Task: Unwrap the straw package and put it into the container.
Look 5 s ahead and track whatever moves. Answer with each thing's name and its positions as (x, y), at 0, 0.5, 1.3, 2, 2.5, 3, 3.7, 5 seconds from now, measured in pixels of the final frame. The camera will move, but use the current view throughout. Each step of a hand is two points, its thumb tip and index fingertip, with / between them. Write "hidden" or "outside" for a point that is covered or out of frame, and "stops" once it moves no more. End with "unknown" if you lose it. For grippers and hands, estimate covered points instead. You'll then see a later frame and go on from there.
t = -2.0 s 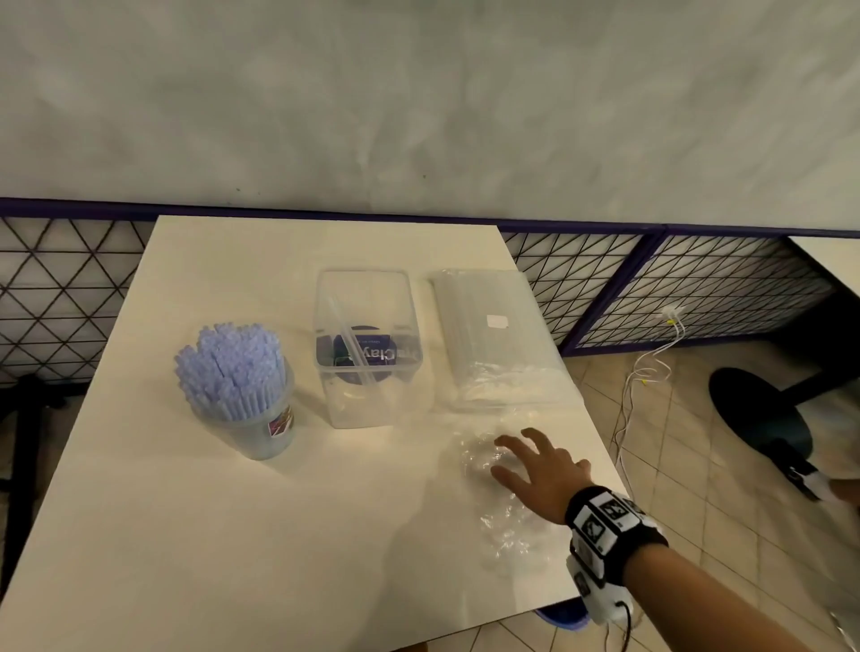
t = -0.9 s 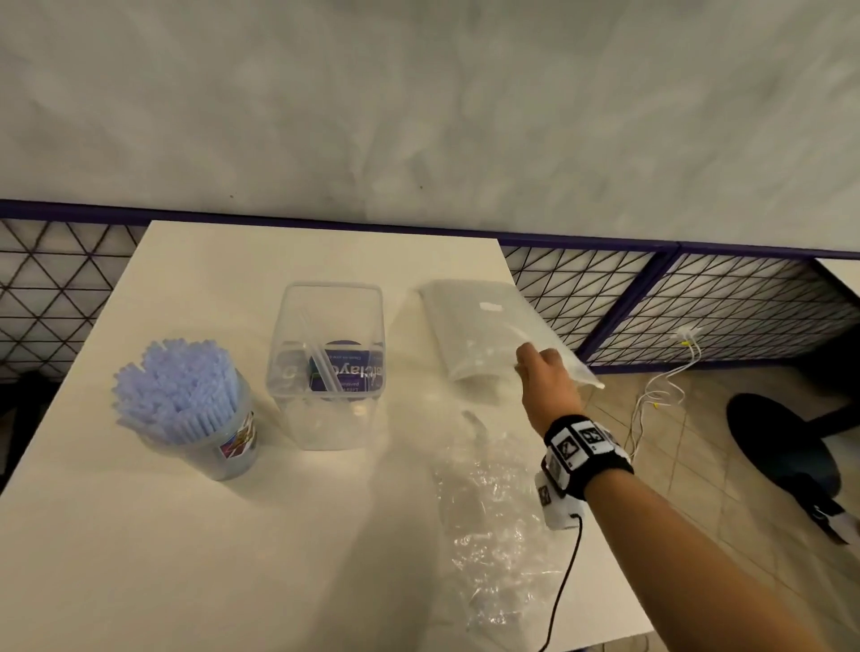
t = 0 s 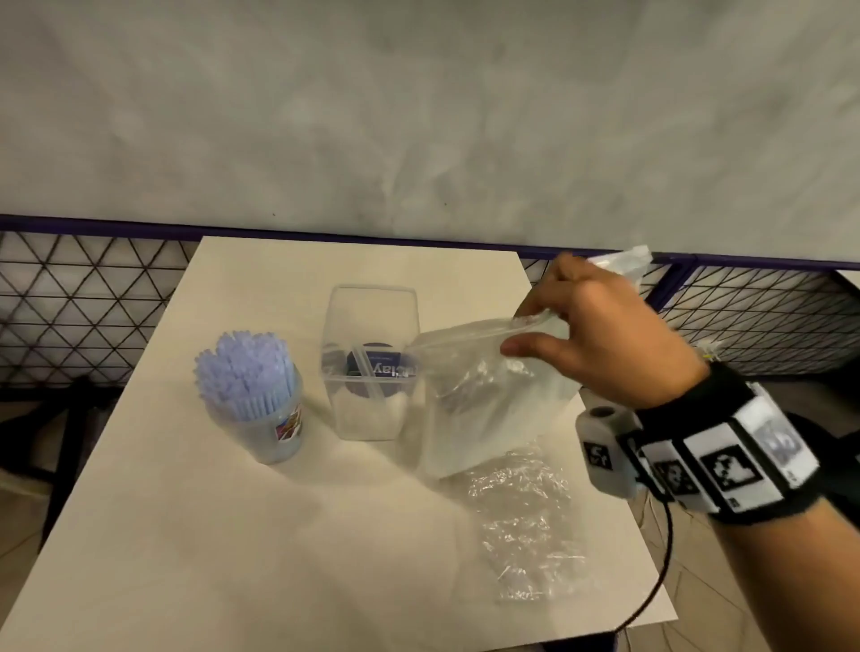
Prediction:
clear plastic bag of wrapped straws: hidden hidden (214, 463) (332, 461) (294, 459) (332, 453) (328, 489) (319, 444)

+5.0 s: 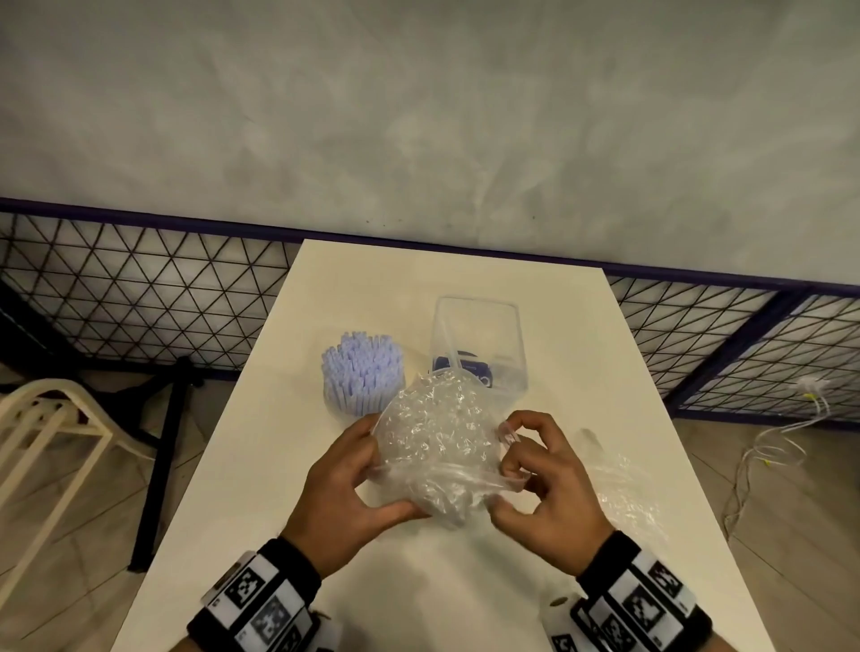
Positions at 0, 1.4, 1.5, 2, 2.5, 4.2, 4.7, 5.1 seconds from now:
clear plastic bag of wrapped straws: (441, 448) (432, 464) (434, 465) (439, 464) (446, 475) (413, 491) (374, 477) (376, 476)
left hand: (436, 508)/(397, 470) (412, 516)/(387, 480) (412, 522)/(383, 465) (427, 529)/(408, 419) (433, 536)/(405, 426) (395, 588)/(373, 463) (373, 554)/(350, 502) (379, 549)/(353, 487)
right hand: (483, 499)/(513, 490) (475, 538)/(482, 529) (485, 516)/(487, 520) (513, 474)/(484, 413) (511, 479)/(472, 401) (438, 546)/(450, 478) (428, 497)/(420, 406) (421, 488)/(404, 432)

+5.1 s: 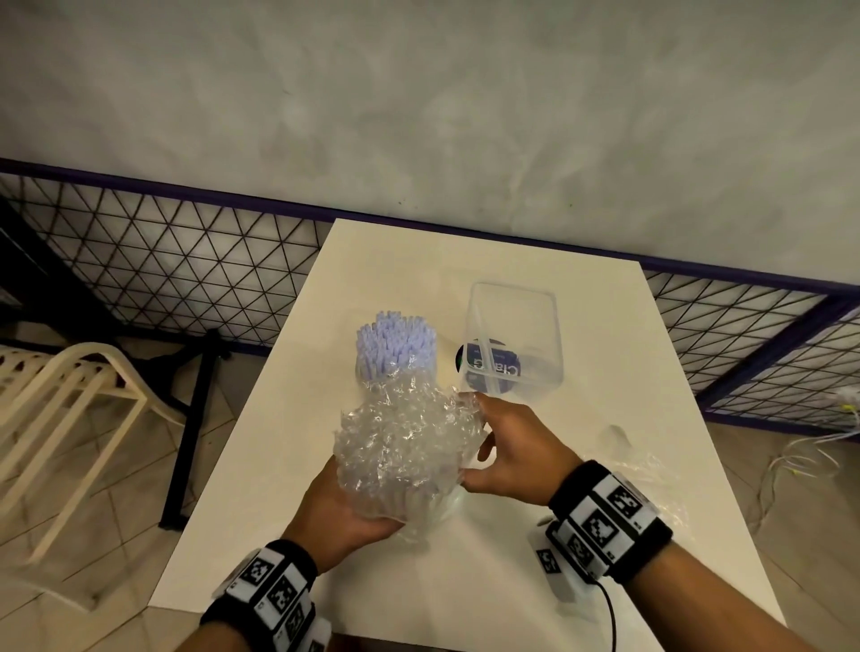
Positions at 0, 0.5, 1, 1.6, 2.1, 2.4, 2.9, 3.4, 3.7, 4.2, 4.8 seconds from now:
bunch of clear wrapped straws: hidden (482, 425) (493, 403) (537, 243) (482, 342) stops
bunch of clear wrapped straws: hidden hidden hidden hidden hidden hidden (479, 429) (481, 428) (484, 410) (479, 393) (543, 253)
right hand: (453, 472)/(439, 416) (464, 437)/(460, 409) (477, 392)/(472, 382) (522, 212)/(530, 191) (510, 285)/(494, 258) (491, 464)/(461, 391) (457, 460)/(453, 418) (456, 447)/(454, 421) (458, 428)/(464, 402) (458, 393)/(452, 376) (525, 206)/(533, 197)

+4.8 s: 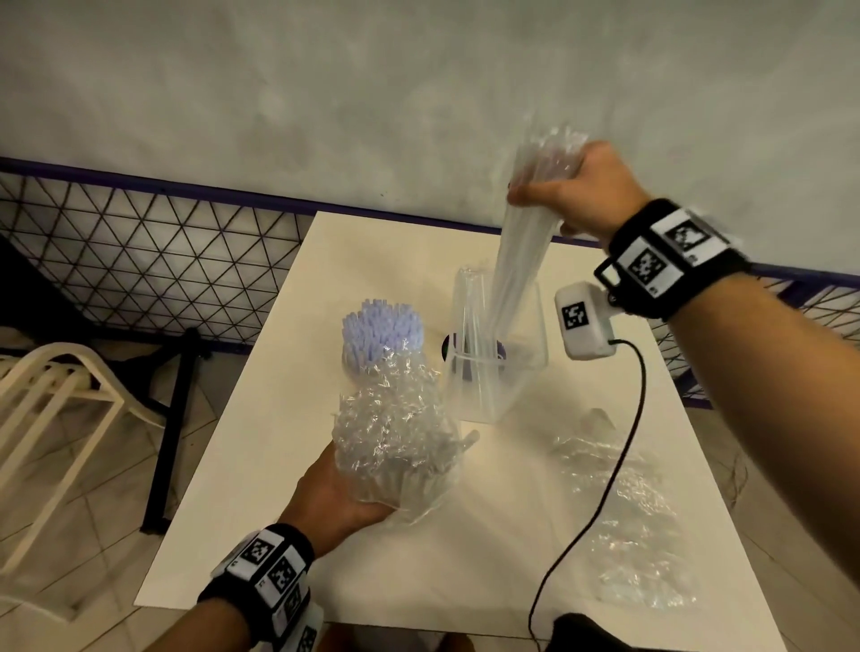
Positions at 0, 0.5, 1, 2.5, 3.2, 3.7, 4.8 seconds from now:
bunch of clear wrapped straws: (527, 235) (481, 336) (481, 336) hidden hidden hidden hidden
bunch of clear wrapped straws: hidden hidden hidden (462, 439) (477, 380) (481, 352) (566, 192)
right hand: (509, 190)/(516, 181) (484, 274)/(492, 245) (487, 295)/(482, 275) (439, 456)/(438, 447) (463, 371)/(458, 358) (468, 330)/(461, 293) (540, 163)/(545, 143)

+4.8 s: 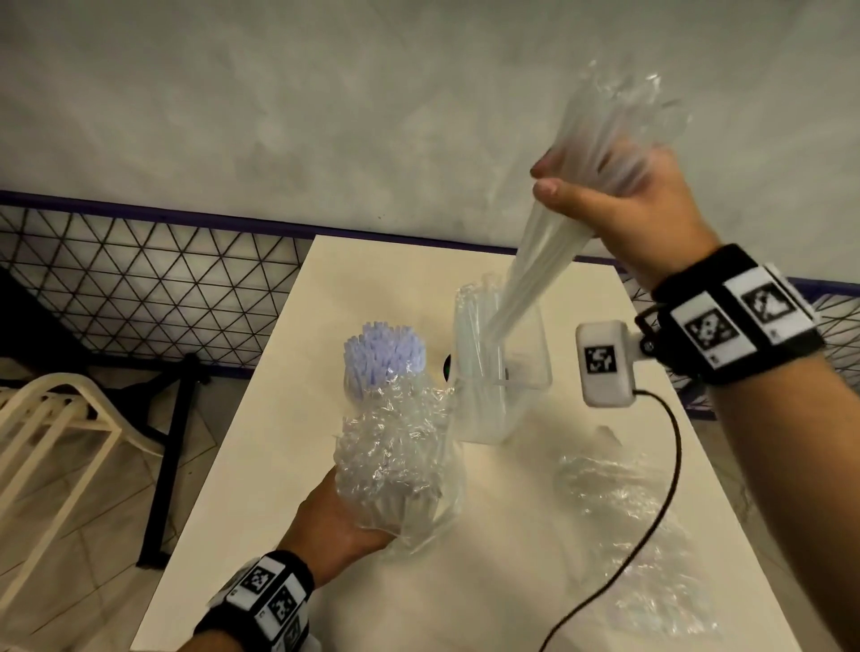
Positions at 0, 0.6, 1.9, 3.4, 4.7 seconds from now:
bunch of clear wrapped straws: (564, 215) (489, 347) hidden hidden hidden
bunch of clear wrapped straws: hidden hidden hidden (467, 403) (524, 326)
right hand: (537, 188)/(542, 169) (476, 330)/(501, 249) (467, 356)/(440, 316) (436, 413)/(446, 403) (505, 293)/(518, 281)

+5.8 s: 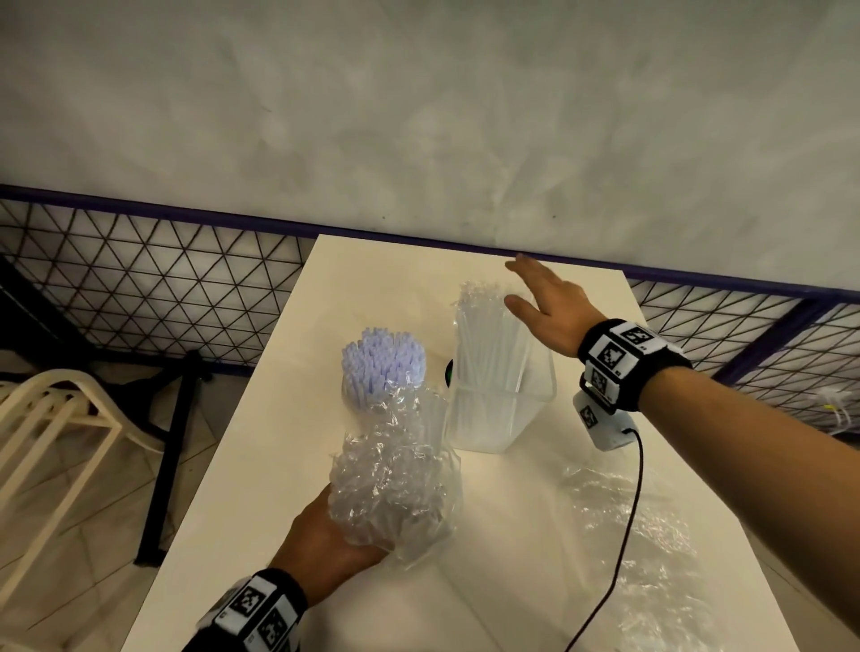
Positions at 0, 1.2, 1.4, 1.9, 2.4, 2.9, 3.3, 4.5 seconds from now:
bunch of clear wrapped straws: hidden (448, 442) (448, 446) (451, 440) (454, 424) (445, 430) (451, 406) (514, 342)
left hand: (396, 554)/(381, 511) (386, 563)/(378, 516) stops
right hand: (509, 295)/(507, 262) (430, 470)/(418, 424) (425, 471)/(417, 431) (428, 451)/(431, 434) (435, 438)/(432, 415) (429, 448)/(414, 418) (428, 395)/(431, 374) (487, 318)/(512, 249)

